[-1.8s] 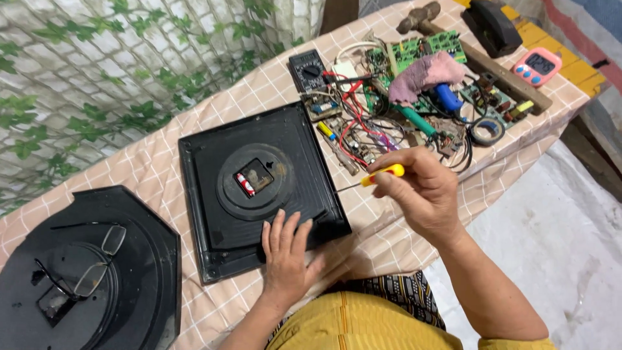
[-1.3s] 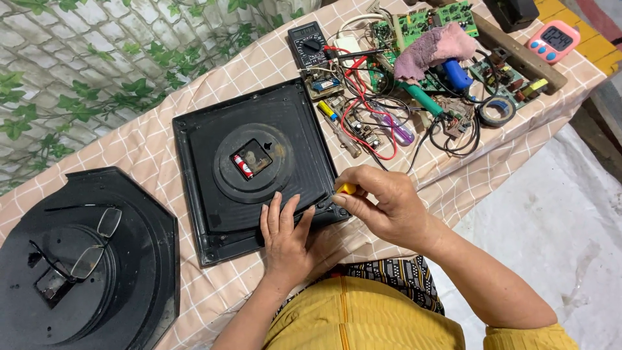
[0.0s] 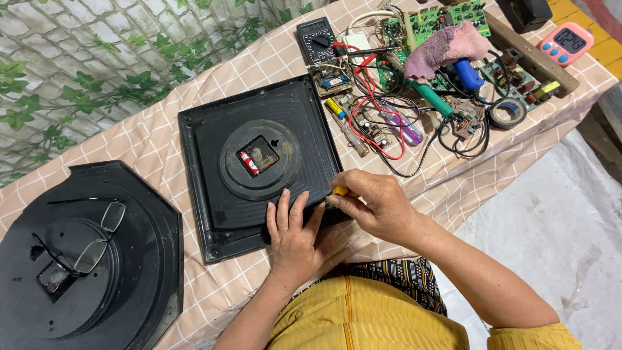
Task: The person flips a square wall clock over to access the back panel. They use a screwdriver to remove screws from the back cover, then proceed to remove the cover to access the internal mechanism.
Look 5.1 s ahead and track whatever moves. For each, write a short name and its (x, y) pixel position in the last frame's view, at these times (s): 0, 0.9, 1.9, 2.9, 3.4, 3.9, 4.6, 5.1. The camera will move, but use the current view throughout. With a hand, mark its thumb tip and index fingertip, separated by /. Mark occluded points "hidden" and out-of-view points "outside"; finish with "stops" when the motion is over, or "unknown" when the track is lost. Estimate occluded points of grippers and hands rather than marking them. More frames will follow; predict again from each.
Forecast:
left hand: (339, 233)/(323, 206) (339, 230)/(326, 206) (332, 201)/(333, 201) (337, 201)/(329, 205) (338, 203)/(333, 206) (336, 206)/(331, 205) (336, 203)/(336, 207) (336, 205)/(332, 204)
right hand: (331, 196)/(331, 187) (327, 199)/(331, 190) (329, 200)/(332, 197) (321, 194)/(337, 193) (335, 200)/(339, 200) (329, 198)/(336, 196) stops

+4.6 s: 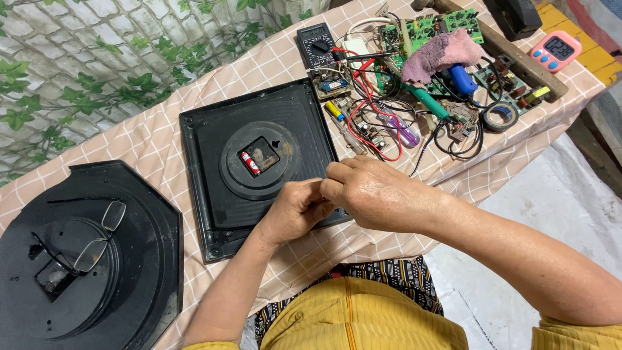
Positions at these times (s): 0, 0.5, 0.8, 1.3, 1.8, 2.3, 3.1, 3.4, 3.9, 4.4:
left hand: (337, 200)/(337, 205) (337, 202)/(333, 202) (336, 203)/(334, 203) (339, 199)/(330, 206) (319, 208)/(316, 195) (335, 237)/(322, 210) (337, 236)/(326, 209) stops
right hand: (335, 199)/(337, 197) (330, 198)/(334, 195) (327, 197)/(336, 194) (326, 202)/(340, 190) (331, 194)/(339, 192) (329, 196)/(340, 193) (326, 193)/(336, 192) (322, 196)/(330, 196) (334, 190)/(338, 192) (329, 189)/(337, 188)

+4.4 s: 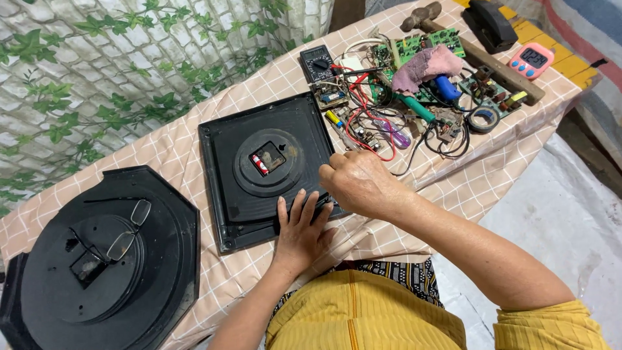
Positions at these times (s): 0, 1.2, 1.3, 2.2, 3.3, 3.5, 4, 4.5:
left hand: (336, 230)/(330, 206) (336, 195)/(330, 193) (335, 193)/(329, 197) (321, 204)/(312, 191) (325, 201)/(327, 202) stops
right hand: (328, 182)/(335, 182) (328, 184)/(336, 186) (326, 184)/(335, 187) (329, 177)/(328, 181) (322, 190)/(325, 190) (325, 185)/(329, 185) (323, 187)/(334, 188) (317, 189)/(331, 187)

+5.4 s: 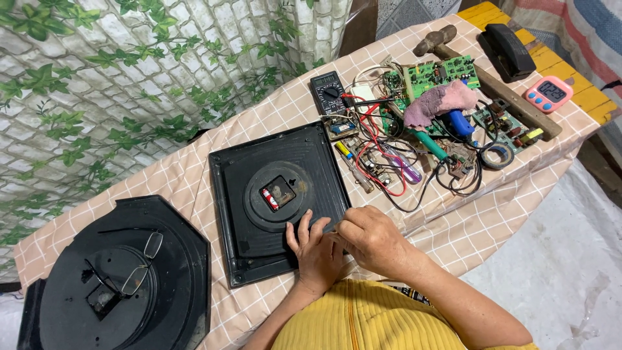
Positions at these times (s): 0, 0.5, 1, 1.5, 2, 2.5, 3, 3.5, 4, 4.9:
right hand: (335, 230)/(346, 235) (331, 227)/(350, 235) (327, 230)/(346, 235) (324, 231)/(346, 235) (330, 235)/(329, 230) (340, 224)/(342, 228) (334, 227)/(347, 231) stops

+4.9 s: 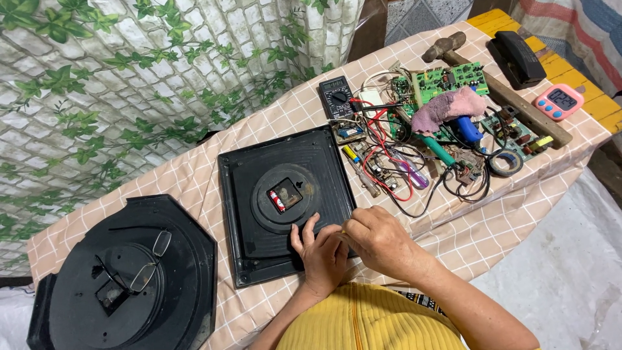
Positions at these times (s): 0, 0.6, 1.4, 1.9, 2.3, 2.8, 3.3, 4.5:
right hand: (342, 229)/(355, 235) (332, 236)/(347, 235) (339, 228)/(354, 235) (337, 237)/(342, 227) (345, 231)/(343, 233) (335, 231)/(356, 236) (331, 238)/(345, 227) (330, 236)/(353, 235)

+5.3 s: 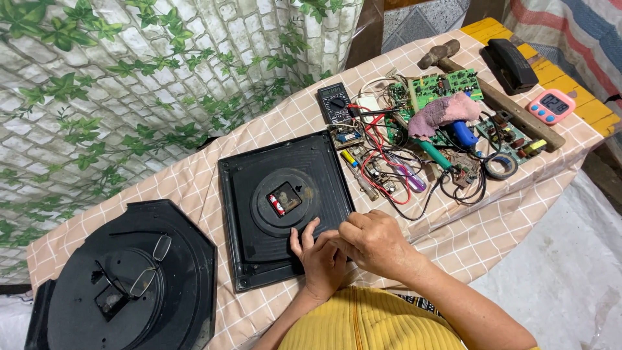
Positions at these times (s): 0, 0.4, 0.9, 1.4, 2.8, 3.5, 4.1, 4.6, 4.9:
yellow and red handled screwdriver: hidden hidden hidden (351, 236) (384, 212) (379, 209) stops
left hand: (339, 242)/(343, 244) (338, 244)/(340, 251) (339, 243)/(344, 244) (347, 243)/(345, 237) (345, 245)/(345, 239) (345, 243)/(343, 242) (341, 256)/(344, 241) (343, 245)/(342, 241) (343, 246)/(341, 245)
right hand: (331, 235)/(351, 239) (341, 239)/(336, 232) (333, 235)/(354, 238) (344, 236)/(349, 234) (387, 222)/(393, 219) (383, 219)/(389, 216) (378, 219)/(387, 213) stops

